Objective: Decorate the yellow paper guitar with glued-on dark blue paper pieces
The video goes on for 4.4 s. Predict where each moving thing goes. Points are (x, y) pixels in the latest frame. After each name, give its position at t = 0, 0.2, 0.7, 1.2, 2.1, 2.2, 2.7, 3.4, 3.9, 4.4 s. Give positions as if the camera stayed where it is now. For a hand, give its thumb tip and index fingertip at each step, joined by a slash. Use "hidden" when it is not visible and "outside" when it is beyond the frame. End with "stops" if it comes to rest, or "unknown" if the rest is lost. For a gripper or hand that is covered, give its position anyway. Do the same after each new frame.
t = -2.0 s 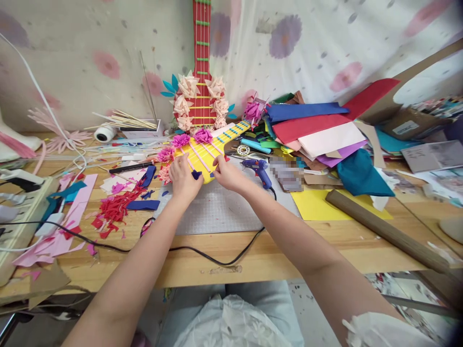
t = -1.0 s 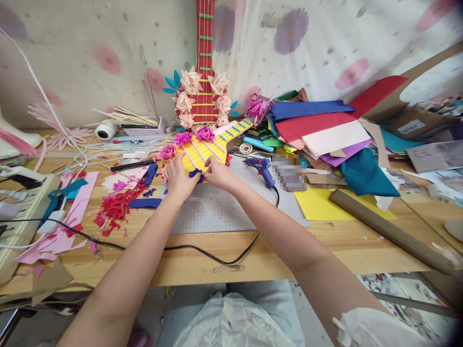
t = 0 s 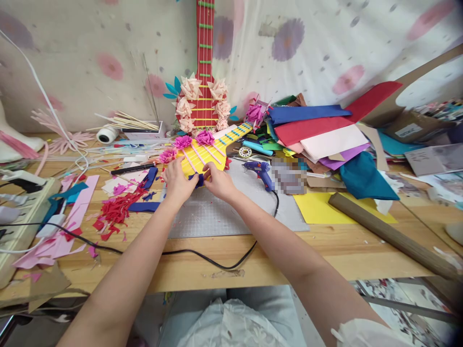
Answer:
dark blue paper strip: (144, 207) (144, 207) (144, 207) (144, 207) (154, 205) (154, 207) (180, 200) (222, 203) (221, 198) (219, 197)
left hand: (195, 175)/(185, 158) (193, 175)/(183, 157) (204, 185)/(195, 163) (201, 183)/(201, 163) (153, 208)/(158, 202) (151, 209)/(157, 204) (186, 191)/(180, 184) (228, 199)/(223, 201) (225, 190)/(220, 193) (224, 188)/(218, 191)
right hand: (206, 182)/(203, 172) (205, 182)/(204, 171) (216, 175)/(217, 167) (220, 176)/(219, 168) (244, 188)/(241, 183) (244, 189)/(240, 184) (236, 189)/(236, 186) (229, 191)/(232, 186) (245, 188)/(247, 188) (262, 164)/(258, 162)

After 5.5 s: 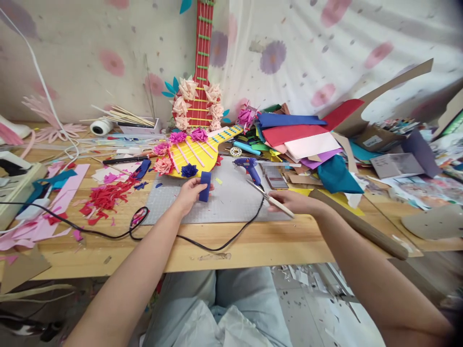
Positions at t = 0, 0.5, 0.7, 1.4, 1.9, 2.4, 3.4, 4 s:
white-handled scissors: (269, 199) (227, 171) (227, 169) (229, 162) (242, 189) (234, 188) stops
left hand: (210, 184)/(206, 182) (217, 188)/(213, 184) (216, 186)/(211, 184) (214, 188)/(213, 180) (211, 184)/(210, 175) (213, 186)/(211, 174) (216, 188)/(214, 176) (214, 187)/(210, 174)
right hand: (267, 209)/(270, 208) (214, 183)/(223, 178) unknown

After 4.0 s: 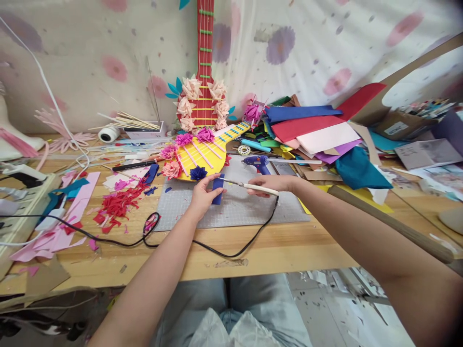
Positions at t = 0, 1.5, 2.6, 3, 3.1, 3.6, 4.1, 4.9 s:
dark blue paper strip: (218, 190) (221, 189) (222, 191) (233, 189) (236, 189) (236, 192) (230, 192) (221, 188)
white-handled scissors: (247, 186) (247, 186) (235, 170) (249, 163) (252, 162) (249, 167) (245, 166) (262, 189)
left hand: (225, 189)/(220, 175) (228, 189)/(224, 175) (229, 192)/(224, 174) (222, 184)/(224, 180) (223, 185)/(225, 184) (220, 189)/(225, 187) (227, 188)/(224, 179) (226, 190)/(223, 179)
right hand: (246, 195)/(257, 195) (246, 194)/(252, 196) (221, 188)/(230, 181) (237, 182)/(242, 173) (239, 181)/(245, 172) (240, 184)/(246, 175) (233, 185)/(240, 176) (259, 200)/(268, 197)

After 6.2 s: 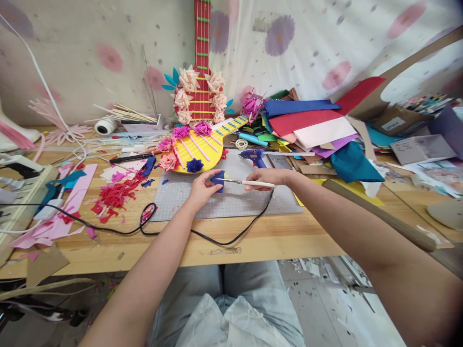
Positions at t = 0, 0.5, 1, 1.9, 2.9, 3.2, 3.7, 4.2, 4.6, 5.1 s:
dark blue paper strip: (218, 181) (220, 181) (218, 183) (217, 180) (217, 179) (221, 172) (221, 174) (221, 179) stops
white-handled scissors: (245, 182) (247, 160) (242, 162) (233, 165) (232, 164) (238, 162) (235, 167) (233, 169) (233, 169) (238, 164)
left hand: (224, 187)/(222, 171) (226, 188)/(222, 170) (224, 188)/(220, 170) (219, 178)/(210, 170) (218, 177)/(210, 170) (216, 178)/(214, 167) (223, 181)/(217, 173) (218, 174)/(214, 174) (217, 173)/(214, 174) (223, 180)/(214, 174)
right hand: (243, 191)/(252, 191) (235, 176)/(245, 174) unknown

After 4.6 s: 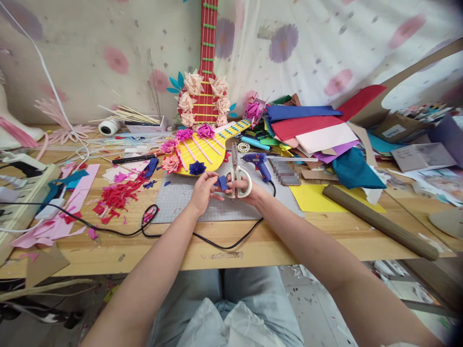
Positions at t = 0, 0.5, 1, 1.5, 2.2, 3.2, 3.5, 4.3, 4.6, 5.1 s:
white-handled scissors: (237, 173) (241, 168) (240, 162) (243, 164) (244, 162) (241, 163) stops
left hand: (220, 177)/(217, 176) (226, 183)/(217, 177) (230, 189)/(220, 175) (226, 181)/(221, 179) (223, 182)/(219, 183) stops
right hand: (226, 185)/(227, 181) (229, 182)/(230, 178) (224, 179)/(232, 174) (227, 175)/(233, 174) (224, 176)/(235, 173) (223, 177)/(233, 173) (224, 178)/(234, 172) (223, 174)/(233, 170) (223, 177)/(234, 171) (226, 175)/(233, 173)

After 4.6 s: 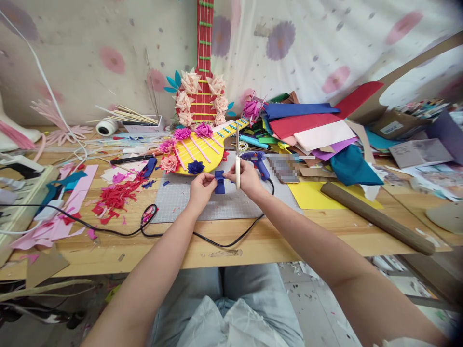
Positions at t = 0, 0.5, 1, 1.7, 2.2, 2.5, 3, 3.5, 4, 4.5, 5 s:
left hand: (219, 179)/(215, 179) (221, 180)/(217, 180) (222, 185)/(220, 181) (223, 180)/(217, 181) (223, 182)/(215, 180) (225, 178)/(221, 176) (229, 183)/(225, 181) (228, 180)/(225, 181) (228, 182)/(223, 184) (229, 180)/(225, 183) (229, 179)/(226, 180)

